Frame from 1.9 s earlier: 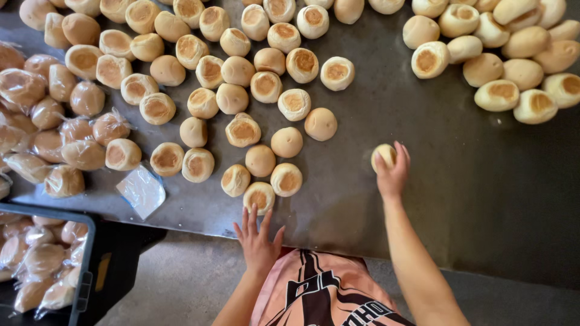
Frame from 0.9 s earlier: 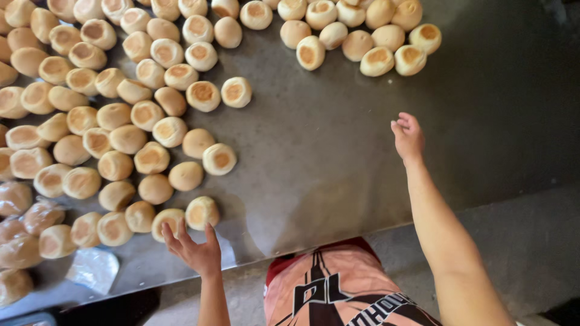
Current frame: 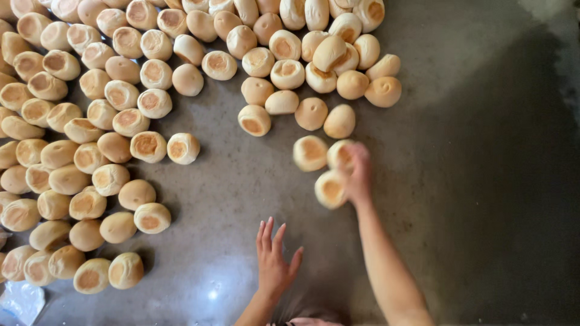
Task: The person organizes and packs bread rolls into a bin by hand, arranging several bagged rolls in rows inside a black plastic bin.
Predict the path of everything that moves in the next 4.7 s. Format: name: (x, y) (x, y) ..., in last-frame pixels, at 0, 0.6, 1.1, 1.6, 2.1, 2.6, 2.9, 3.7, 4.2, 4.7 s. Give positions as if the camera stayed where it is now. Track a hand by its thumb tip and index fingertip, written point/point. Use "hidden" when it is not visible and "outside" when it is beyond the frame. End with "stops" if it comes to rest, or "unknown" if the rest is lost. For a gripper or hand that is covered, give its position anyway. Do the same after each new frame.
toasted bread roll: (343, 156) (239, 263) stops
toasted bread roll: (332, 188) (253, 233) (226, 257) (258, 289) (258, 289) (242, 298) (230, 286) outside stops
toasted bread roll: (310, 153) (242, 233) stops
golden bread roll: (340, 121) (340, 121) (340, 121) (308, 248) (269, 284) (243, 304) stops
golden bread roll: (383, 91) (365, 116) (282, 205) (324, 203) (316, 219) (252, 274) stops
golden bread roll: (353, 84) (353, 84) (353, 84) (353, 84) (353, 84) (349, 162) (250, 142) stops
toasted bread roll: hidden hidden hidden hidden hidden hidden hidden outside outside (342, 89)
toasted bread roll: hidden hidden hidden hidden hidden hidden hidden hidden outside (310, 0)
left hand: (298, 248)/(282, 226) (271, 243)/(262, 223) (242, 255)/(235, 256) (339, 259)/(333, 234) (293, 271)/(291, 258) (282, 298)/(276, 284) (259, 277)/(256, 268) (210, 235)/(194, 232) unknown
right hand: (340, 162)/(347, 148) (356, 57)/(360, 38) (277, 138)/(295, 121) (324, 206)/(331, 184) (316, 214)/(320, 193) (331, 186)/(350, 169) (286, 179)/(296, 160) outside outside (309, 19)/(309, 5)

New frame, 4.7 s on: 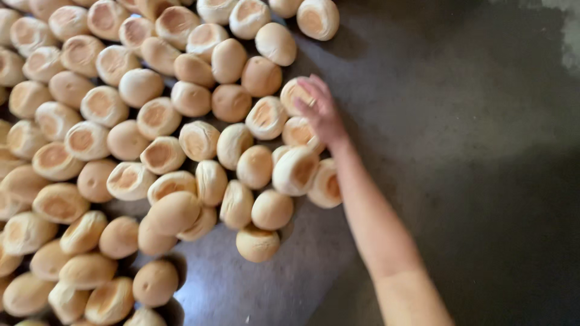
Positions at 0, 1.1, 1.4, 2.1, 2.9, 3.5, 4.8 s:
toasted bread roll: (326, 184) outside outside outside outside hidden hidden
toasted bread roll: (298, 96) (288, 320) (289, 314) outside hidden hidden hidden
left hand: (157, 309)/(129, 303) outside outside outside outside outside outside
right hand: (298, 101)/(301, 82) (301, 291)/(320, 265) (301, 293)/(324, 280) outside outside outside outside

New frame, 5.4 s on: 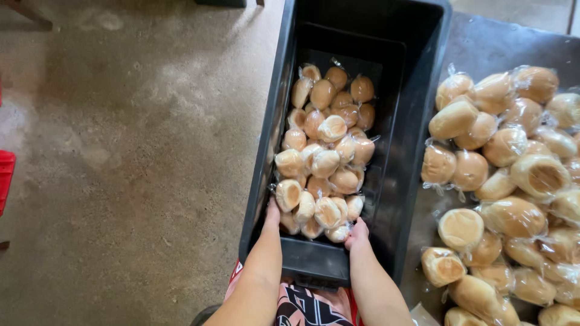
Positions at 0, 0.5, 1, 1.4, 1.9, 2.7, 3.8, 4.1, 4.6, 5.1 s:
bagged bread roll: hidden hidden hidden (309, 195) (307, 200) (309, 205) (254, 193) (255, 192) (254, 195) (245, 192)
bagged bread roll: hidden hidden hidden hidden hidden (314, 175) (278, 200) (276, 199) (269, 200) (257, 199)
bagged bread roll: hidden hidden hidden hidden hidden hidden (325, 184) (325, 184) (312, 190) (277, 200)
left hand: (271, 182)/(282, 183) (273, 181)/(284, 181) (291, 157)/(315, 160) (297, 186)/(284, 176) (301, 205)/(292, 193) (305, 213)/(299, 197) (267, 189)/(265, 183) (275, 212)/(279, 194) (269, 214)/(278, 194) (285, 215)/(287, 193)
right hand: (357, 211)/(345, 210) (354, 192)/(338, 187) (390, 145)/(363, 125) (320, 164)/(322, 163) (310, 192)/(313, 186) (309, 174)/(308, 169) (282, 203)/(286, 193) (279, 202)/(283, 194) (307, 199)/(325, 182) (296, 195)/(295, 195)

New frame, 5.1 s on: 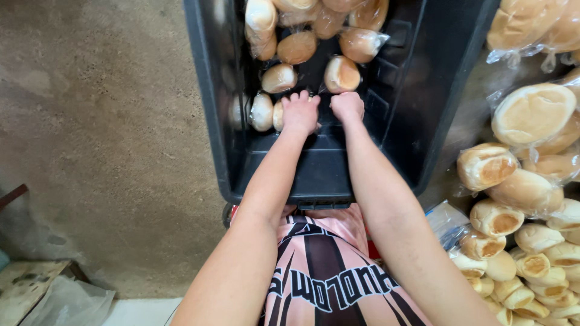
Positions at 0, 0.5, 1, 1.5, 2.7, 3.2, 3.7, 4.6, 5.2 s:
bagged bread roll: (306, 113) (306, 114) (288, 119) (294, 118) (316, 124) stops
bagged bread roll: (342, 74) (332, 79) (316, 117) (318, 117) (319, 121) (322, 120) (324, 112) (326, 119) (332, 127)
bagged bread roll: (361, 43) (361, 43) (361, 43) (333, 74) (351, 122) (350, 113) (351, 112) (349, 120) (353, 126)
bagged bread roll: (369, 13) (369, 13) (369, 13) (369, 13) (369, 13) (379, 20) (374, 38) (375, 108) (385, 131)
left hand: (318, 130)/(317, 103) (314, 129)/(314, 97) (326, 127)/(316, 100) (324, 128)/(319, 100) (346, 130)/(344, 104) (355, 122)/(357, 108) (343, 123)/(354, 99) (351, 142)/(348, 101) (314, 112)/(316, 105)
right hand: (330, 102)/(329, 102) (325, 75)/(354, 61) (341, 59)/(335, 71) (329, 91)/(336, 61) (351, 72)/(362, 62) (350, 55)/(379, 25) (352, 66)/(366, 37) (353, 102)/(356, 92) (344, 111)/(344, 98)

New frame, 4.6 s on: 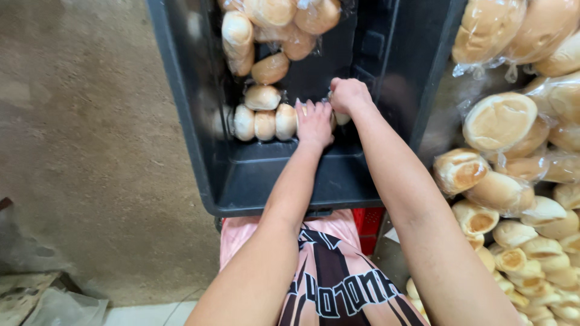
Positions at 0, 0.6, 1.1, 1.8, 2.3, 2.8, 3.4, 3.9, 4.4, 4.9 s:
bagged bread roll: (341, 109) (351, 127) stops
bagged bread roll: (262, 97) (262, 97) (273, 108) (339, 88) (254, 100) (246, 98) (245, 98) (229, 87) stops
bagged bread roll: (270, 68) (270, 68) (270, 68) (270, 68) (288, 86) (275, 91) (273, 98) (262, 96) (251, 88) (251, 88)
bagged bread roll: hidden (305, 53) (305, 53) (305, 53) (305, 53) (305, 53) (303, 75) (290, 93) (283, 86) (272, 85)
bagged bread roll: hidden hidden hidden hidden hidden hidden (326, 45) (326, 45) (316, 67) (301, 82)
left hand: (334, 141)/(327, 100) (292, 115)/(293, 107) (276, 116)/(267, 93) (315, 107)/(307, 93) (269, 92)/(256, 61) (279, 106)/(273, 67) (272, 113)/(272, 80) (294, 110)/(292, 82) (294, 95)/(297, 77) (306, 109)/(307, 71)
right hand: (332, 100)/(334, 90) (323, 110)/(323, 97) (293, 138)/(284, 114) (345, 74)/(329, 67) (279, 91)/(303, 80) (284, 95)/(280, 79) (302, 99)/(299, 73) (296, 86)/(297, 94) (327, 71)/(322, 43) (302, 100)/(301, 88)

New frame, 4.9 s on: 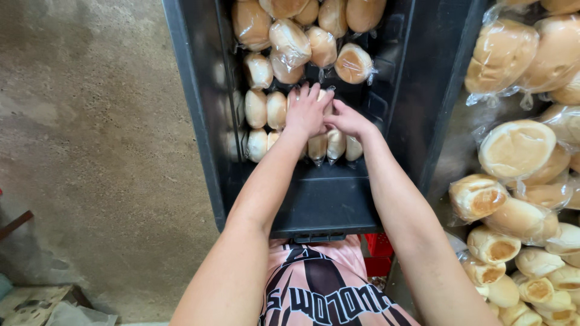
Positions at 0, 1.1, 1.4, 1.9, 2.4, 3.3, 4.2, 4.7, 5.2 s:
bagged bread roll: (296, 109) (282, 101) (282, 101) (282, 101) (282, 101) (282, 101) hidden hidden hidden
bagged bread roll: (324, 102) (313, 104) (315, 105) (310, 98) (314, 96) (325, 109) hidden hidden hidden
bagged bread roll: (353, 63) (334, 105) (330, 105) (325, 104) (332, 105) (345, 113) stops
bagged bread roll: (321, 46) (321, 46) (316, 41) (340, 54) (348, 112) hidden (368, 107) stops
bagged bread roll: (258, 70) (258, 70) (258, 70) (258, 70) (258, 70) (270, 65) (269, 64) (268, 60) (266, 57)
bagged bread roll: (287, 69) (287, 69) (287, 69) (287, 69) (287, 69) (296, 62) (294, 72) (290, 62) (287, 56)
bagged bread roll: hidden (321, 13) (321, 13) (321, 13) (321, 13) (321, 13) (321, 13) (313, 49) (312, 58)
left hand: (327, 129)/(331, 91) (343, 126)/(338, 83) (344, 126)/(345, 97) (338, 106)/(344, 92) (340, 127)/(341, 90) (290, 65)/(276, 49) (300, 93)/(294, 57) (300, 84)/(291, 48) (301, 77)/(291, 47)
right hand: (323, 119)/(323, 106) (336, 93)/(337, 99) (344, 44)/(334, 68) (348, 67)/(358, 33) (343, 103)/(348, 101) (311, 74)/(318, 48) (316, 80)/(316, 71) (328, 70)/(338, 38) (319, 67)/(341, 49)

